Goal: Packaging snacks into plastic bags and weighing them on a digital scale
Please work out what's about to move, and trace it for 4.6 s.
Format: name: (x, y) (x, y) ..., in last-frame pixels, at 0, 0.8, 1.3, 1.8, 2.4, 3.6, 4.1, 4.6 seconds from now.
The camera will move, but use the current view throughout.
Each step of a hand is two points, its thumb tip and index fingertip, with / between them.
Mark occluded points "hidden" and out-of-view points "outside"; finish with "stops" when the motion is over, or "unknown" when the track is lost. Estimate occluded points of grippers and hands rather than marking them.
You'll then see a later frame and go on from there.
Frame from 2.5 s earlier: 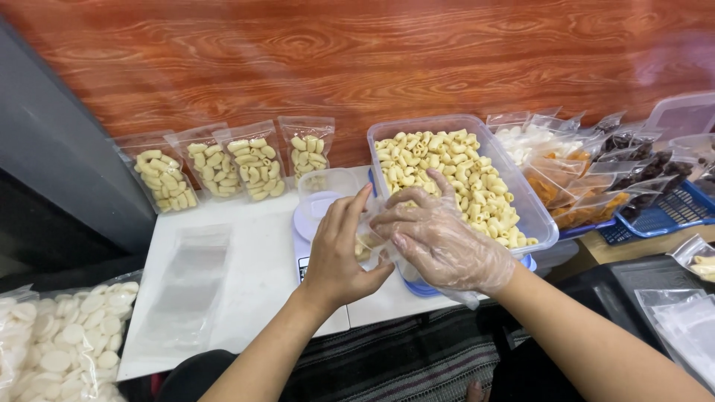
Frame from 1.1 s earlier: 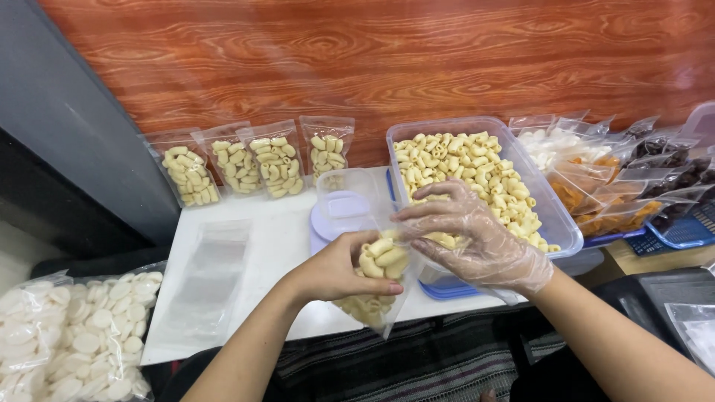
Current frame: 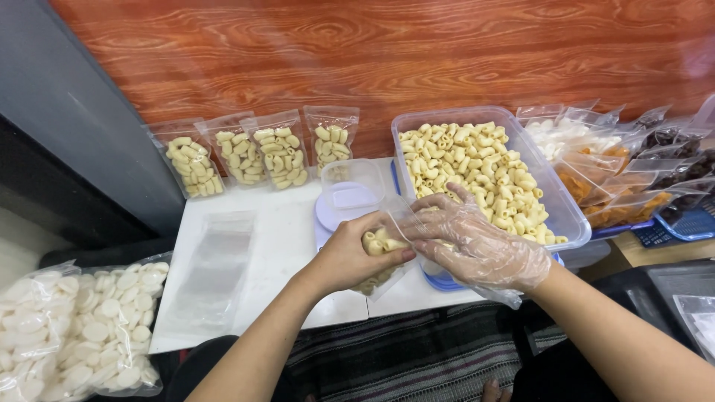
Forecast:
clear zip bag of macaroni snacks: (382, 251) (392, 253) (388, 251) (390, 243) (402, 228) (410, 247) (390, 265) (390, 263)
left hand: (413, 256)/(400, 230) (411, 271)/(403, 242) (412, 269)/(402, 237) (413, 257)/(400, 231) (422, 232)/(412, 221) (427, 241)/(424, 226) (420, 287)/(407, 244) (420, 274)/(408, 246)
right hand: (419, 243)/(392, 237) (426, 216)/(419, 217) (428, 229)/(414, 236) (425, 219)/(418, 225) (442, 198)/(427, 201) (434, 215)/(426, 222) (418, 230)/(400, 220) (417, 238)/(402, 235)

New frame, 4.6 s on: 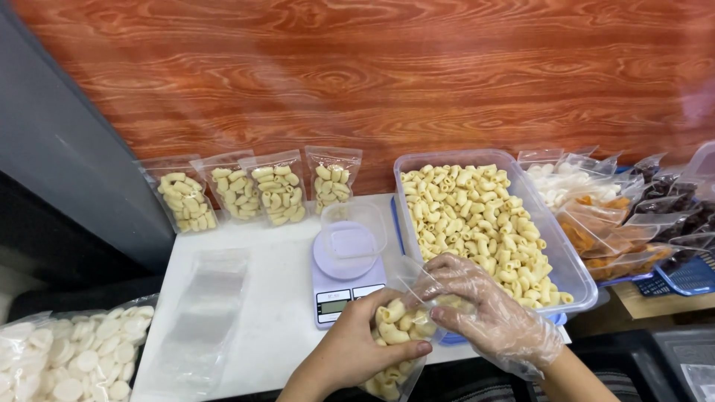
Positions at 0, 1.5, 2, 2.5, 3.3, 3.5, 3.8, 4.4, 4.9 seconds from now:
clear zip bag of macaroni snacks: (398, 333) (409, 337) (409, 321) (408, 318) (403, 318) (403, 318) (405, 326) (412, 327) (407, 309)
left hand: (430, 349)/(415, 309) (436, 334)/(427, 306) (437, 344)/(417, 316) (437, 339)/(423, 308) (429, 333)/(424, 294) (438, 332)/(425, 289) (437, 341)/(431, 304) (433, 361)/(421, 316) (430, 349)/(422, 292)
right hand: (428, 311)/(411, 301) (436, 337)/(412, 310) (440, 315)/(431, 301) (438, 317)/(429, 310) (423, 337)/(399, 322) (434, 320)/(422, 302) (429, 336)/(415, 328) (451, 313)/(436, 298) (470, 279)/(456, 278)

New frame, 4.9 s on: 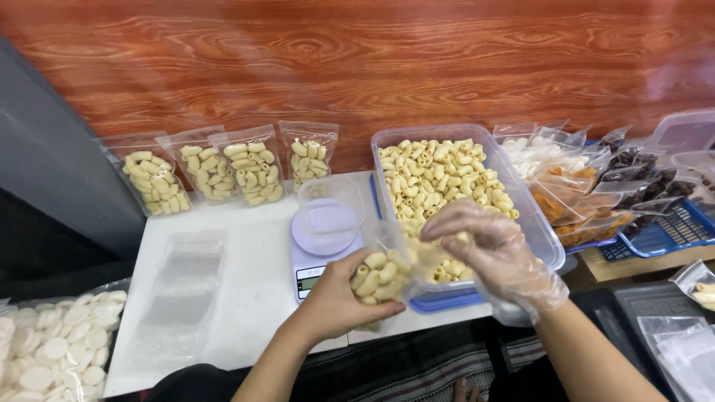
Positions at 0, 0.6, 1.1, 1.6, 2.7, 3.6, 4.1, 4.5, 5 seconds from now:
clear zip bag of macaroni snacks: (381, 277) (363, 254) (375, 259) (380, 266) (377, 271) (358, 255) (369, 259) (384, 275) (375, 261)
pale macaroni snack piece: hidden hidden (430, 236) (418, 226) hidden hidden hidden hidden hidden
pale macaroni snack piece: hidden hidden hidden hidden hidden hidden (416, 223) (431, 209) (393, 241)
left hand: (404, 313)/(396, 260) (391, 274)/(363, 230) (399, 288)/(379, 248) (403, 294)/(388, 258) (403, 299)/(387, 261) (381, 254)/(357, 228) (397, 266)/(373, 239) (412, 304)/(392, 262) (405, 282)/(383, 248)
right hand: (440, 241)/(426, 242) (423, 253)/(420, 235) (430, 243)/(429, 237) (427, 235)/(431, 223) (410, 268)/(399, 270) (407, 240)/(401, 216) (416, 229)/(414, 222) (437, 218)/(436, 202) (423, 244)/(410, 238)

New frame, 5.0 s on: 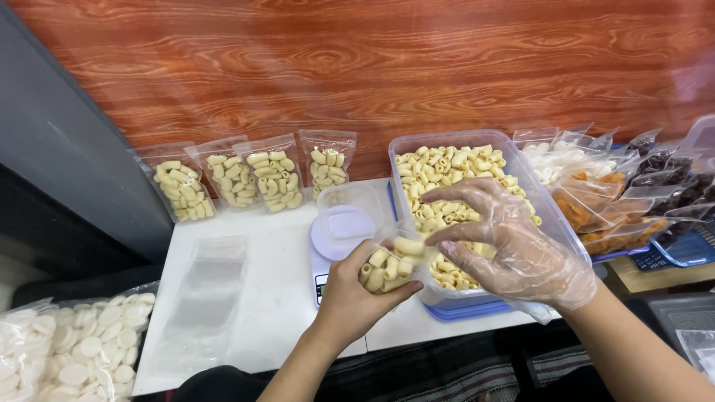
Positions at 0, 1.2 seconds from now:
clear zip bag of macaroni snacks: (391, 266) (365, 261)
left hand: (422, 288)/(399, 253) (395, 264)/(369, 232)

